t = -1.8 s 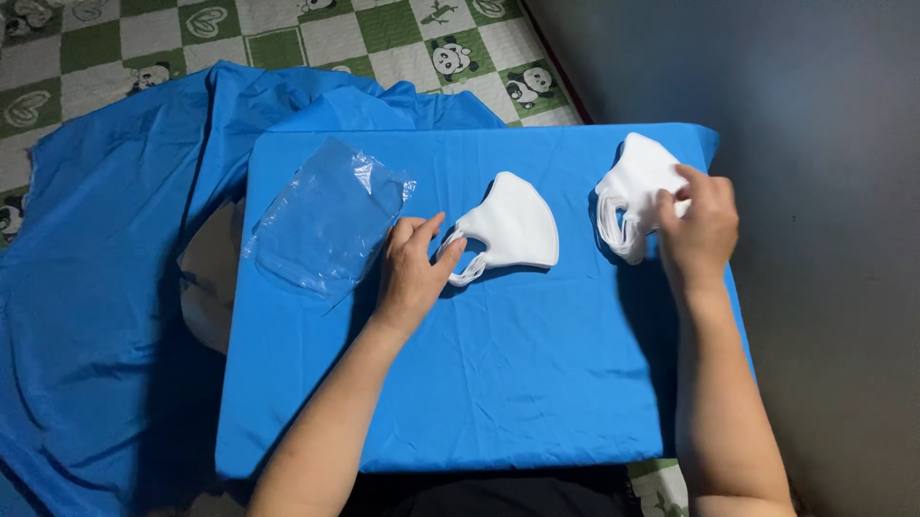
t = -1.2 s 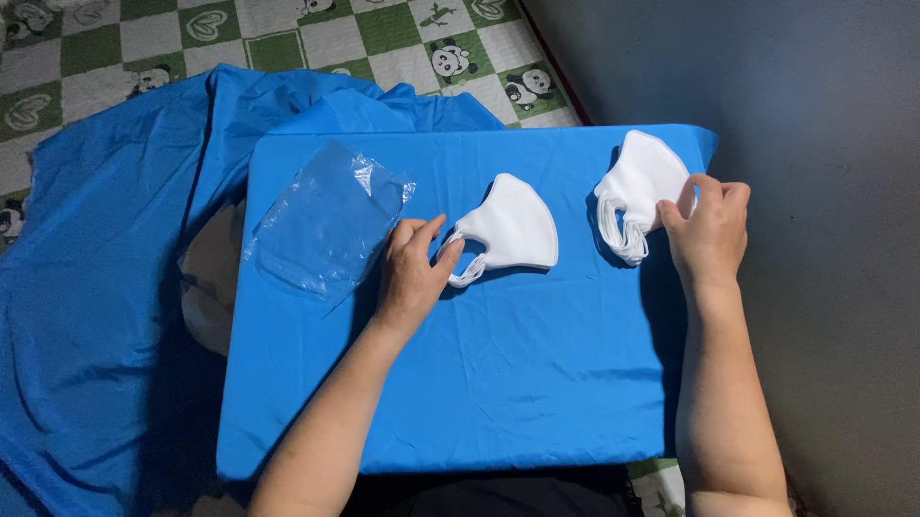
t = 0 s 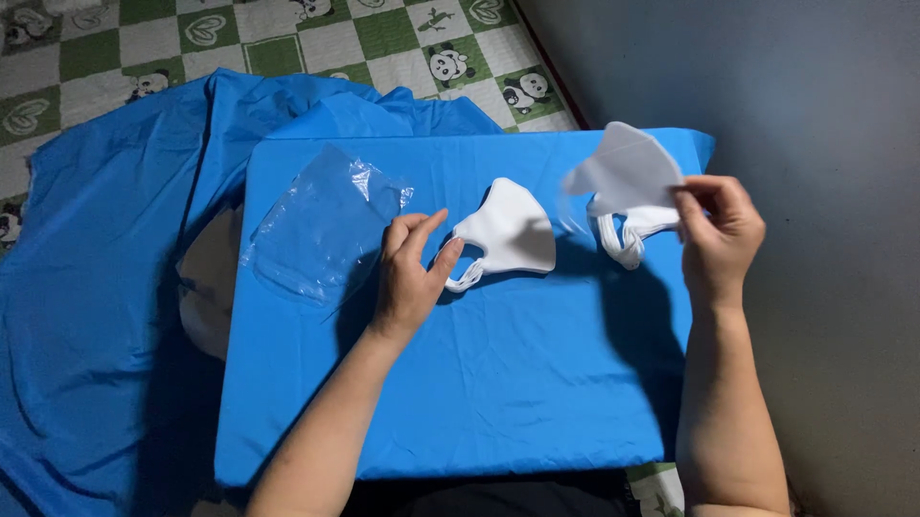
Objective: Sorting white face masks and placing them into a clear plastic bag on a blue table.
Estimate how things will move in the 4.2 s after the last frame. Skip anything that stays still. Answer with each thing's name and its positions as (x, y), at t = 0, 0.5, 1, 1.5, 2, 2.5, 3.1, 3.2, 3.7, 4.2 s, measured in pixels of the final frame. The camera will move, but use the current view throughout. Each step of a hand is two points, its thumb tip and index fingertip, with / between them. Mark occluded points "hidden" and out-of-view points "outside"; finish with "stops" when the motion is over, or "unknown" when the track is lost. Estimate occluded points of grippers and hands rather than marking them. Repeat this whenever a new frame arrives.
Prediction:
white face mask: (630, 171) (521, 215) (509, 225) (507, 226) (506, 225) (509, 229) (509, 229) (509, 229) (509, 229) hidden
white face mask: (654, 217) (654, 217) (654, 217) (654, 217) (654, 217) (654, 217) (643, 181) (643, 181) (630, 167) (519, 218)
left hand: (461, 243)/(445, 210) (467, 257)/(463, 211) (451, 250)/(451, 219) (455, 254)/(448, 225) (450, 256)/(450, 228) (464, 251)/(447, 224) (458, 248)/(443, 226) (458, 248)/(443, 225) (454, 245)/(440, 216) (475, 260)/(466, 212)
right hand: (680, 188)/(683, 182) (571, 233)/(575, 210) (550, 241)/(547, 210) (552, 241)/(544, 217) (550, 243)/(537, 225) (630, 201)/(634, 176) (654, 214)/(692, 188) (657, 214)/(690, 187) (677, 183)/(676, 186) (564, 241)/(561, 222)

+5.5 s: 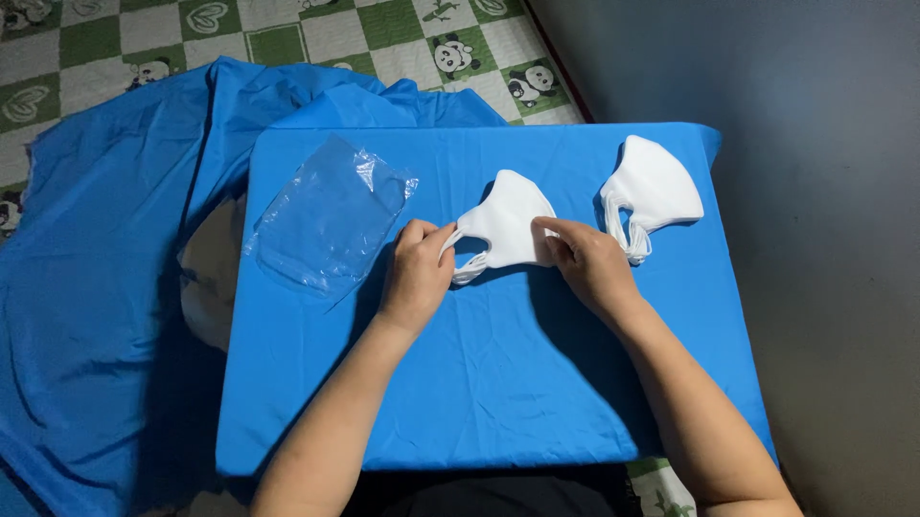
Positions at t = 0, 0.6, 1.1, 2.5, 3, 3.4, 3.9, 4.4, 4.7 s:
white face mask: (654, 182) (654, 182) (653, 175) (562, 207) (523, 207) (513, 217) stops
left hand: (447, 248)/(453, 224) (467, 245)/(451, 219) (466, 242)/(448, 218) (498, 277)/(463, 193) (455, 241)/(452, 206) (455, 246)/(454, 214) (453, 251)/(451, 222) (465, 248)/(449, 220) (462, 245)/(445, 219)
right hand: (554, 242)/(541, 216) (615, 207)/(615, 183) (654, 211)/(695, 184) (604, 227)/(605, 221) (563, 228)/(570, 194) (555, 235)/(553, 203) (554, 239)/(541, 219) (600, 213)/(598, 187) (662, 205)/(701, 175)

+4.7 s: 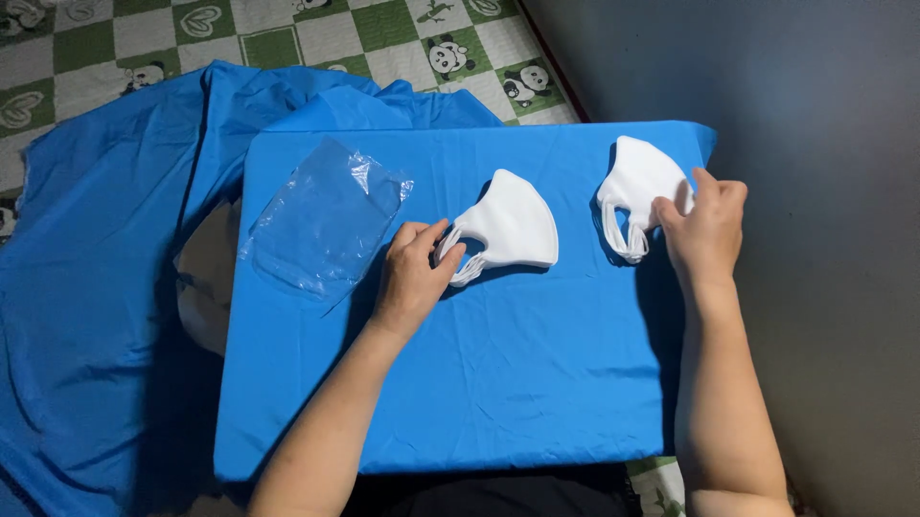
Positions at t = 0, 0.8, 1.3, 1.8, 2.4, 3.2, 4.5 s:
white face mask: (644, 180) (646, 176) (558, 211) (514, 213) (509, 221) stops
white face mask: hidden hidden (650, 181) (650, 181) (650, 181) (650, 181) (620, 162)
left hand: (460, 246)/(443, 220) (458, 248)/(442, 217) (496, 281)/(454, 190) (454, 241)/(451, 204) (456, 250)/(452, 218) (463, 245)/(445, 219) (455, 236)/(441, 213)
right hand: (659, 204)/(698, 174) (691, 184)/(691, 181) (614, 231)/(617, 211) (562, 231)/(566, 194) (556, 233)/(548, 208) (587, 216)/(583, 195) (665, 178)/(663, 179)

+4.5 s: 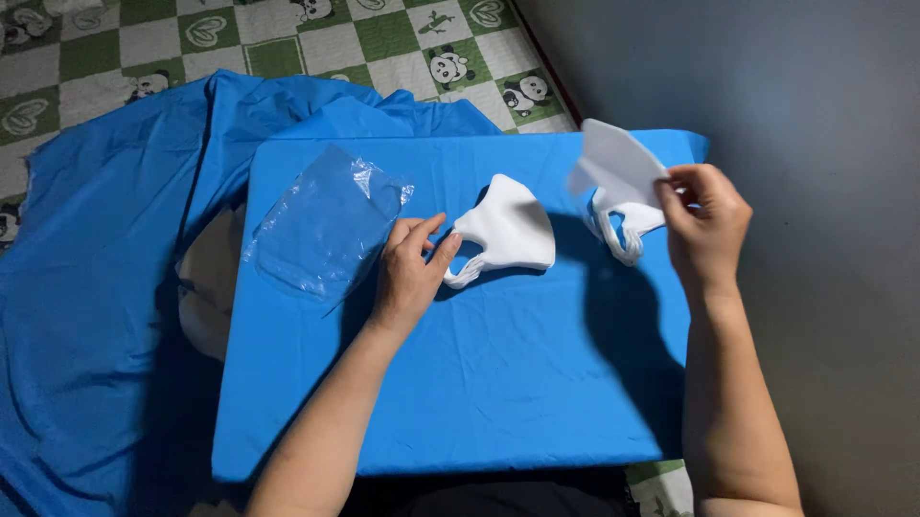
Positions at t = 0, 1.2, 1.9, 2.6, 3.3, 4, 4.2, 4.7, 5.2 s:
white face mask: (621, 165) (510, 223) (516, 220) (516, 220) (516, 220) (516, 220) (516, 220) hidden hidden
white face mask: (644, 217) (644, 217) (644, 217) (644, 183) (645, 179) (624, 174) (554, 223) (520, 214) (510, 222)
left hand: (456, 239)/(443, 215) (457, 254)/(454, 219) (463, 254)/(450, 223) (463, 249)/(446, 223) (466, 249)/(445, 222) (467, 253)/(439, 200) (503, 301)/(471, 202) (456, 246)/(450, 211) (453, 256)/(447, 221)
right hand: (666, 182)/(663, 182) (549, 244)/(544, 212) (575, 231)/(569, 206) (651, 211)/(688, 173) (656, 208)/(685, 170) (661, 191)/(668, 187) (602, 231)/(608, 216) (563, 229)/(567, 192) (549, 230)/(536, 211)

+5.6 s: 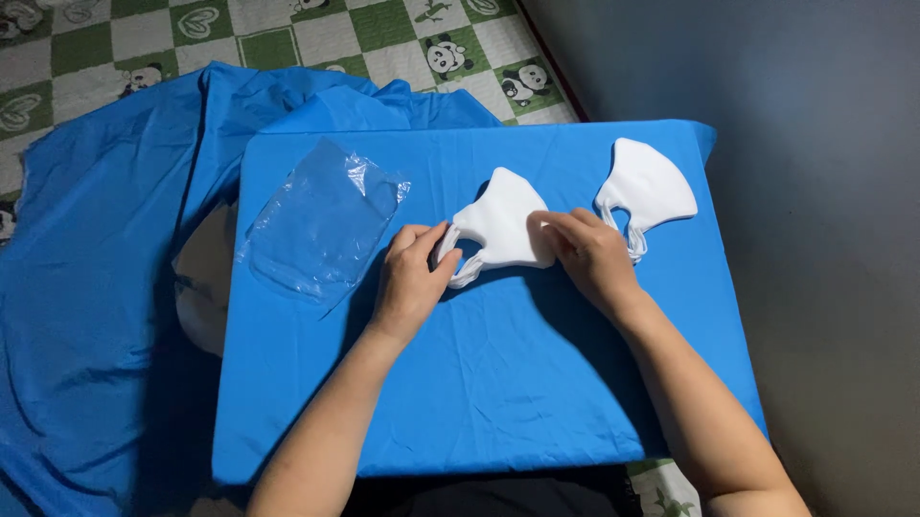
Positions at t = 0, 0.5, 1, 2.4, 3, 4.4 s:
white face mask: (648, 182) (648, 182) (644, 173) (545, 235) (510, 210) (507, 219)
left hand: (456, 251)/(444, 221) (457, 243)/(439, 218) (456, 242)/(439, 218) (504, 293)/(472, 209) (451, 242)/(447, 209) (453, 240)/(435, 211)
right hand: (552, 231)/(539, 218) (656, 198)/(688, 163) (652, 204)/(693, 164) (595, 228)/(599, 214) (558, 215)/(552, 192) (647, 190)/(672, 156)

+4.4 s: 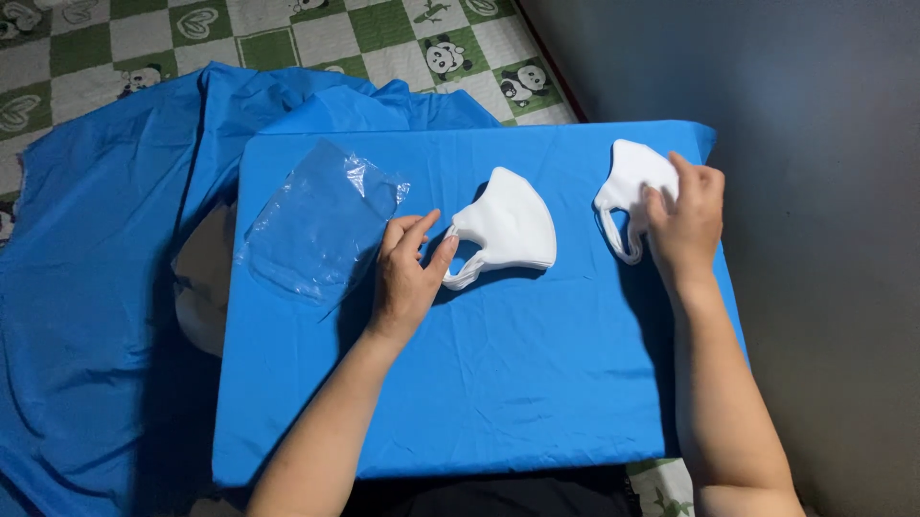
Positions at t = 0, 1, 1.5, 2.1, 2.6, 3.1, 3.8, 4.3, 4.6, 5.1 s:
white face mask: (638, 177) (639, 180) (586, 209) (519, 211) (508, 216) stops
white face mask: hidden hidden (647, 180) (647, 180) (647, 180) (647, 180) (647, 180) (642, 175) (639, 162) (518, 220)
left hand: (454, 241)/(435, 212) (453, 238)/(437, 208) (501, 292)/(467, 199) (453, 243)/(448, 205) (455, 249)/(448, 212) (461, 255)/(446, 221) (465, 246)/(438, 214) (466, 246)/(438, 214) (461, 246)/(433, 205) (486, 266)/(466, 204)
right hand: (648, 191)/(673, 157) (674, 184)/(677, 177) (628, 221)/(634, 202) (559, 222)/(566, 185) (547, 217)/(537, 200) (553, 223)/(540, 211) (653, 202)/(693, 161) (650, 200)/(682, 162) (679, 172)/(683, 170) (566, 229)/(569, 206)

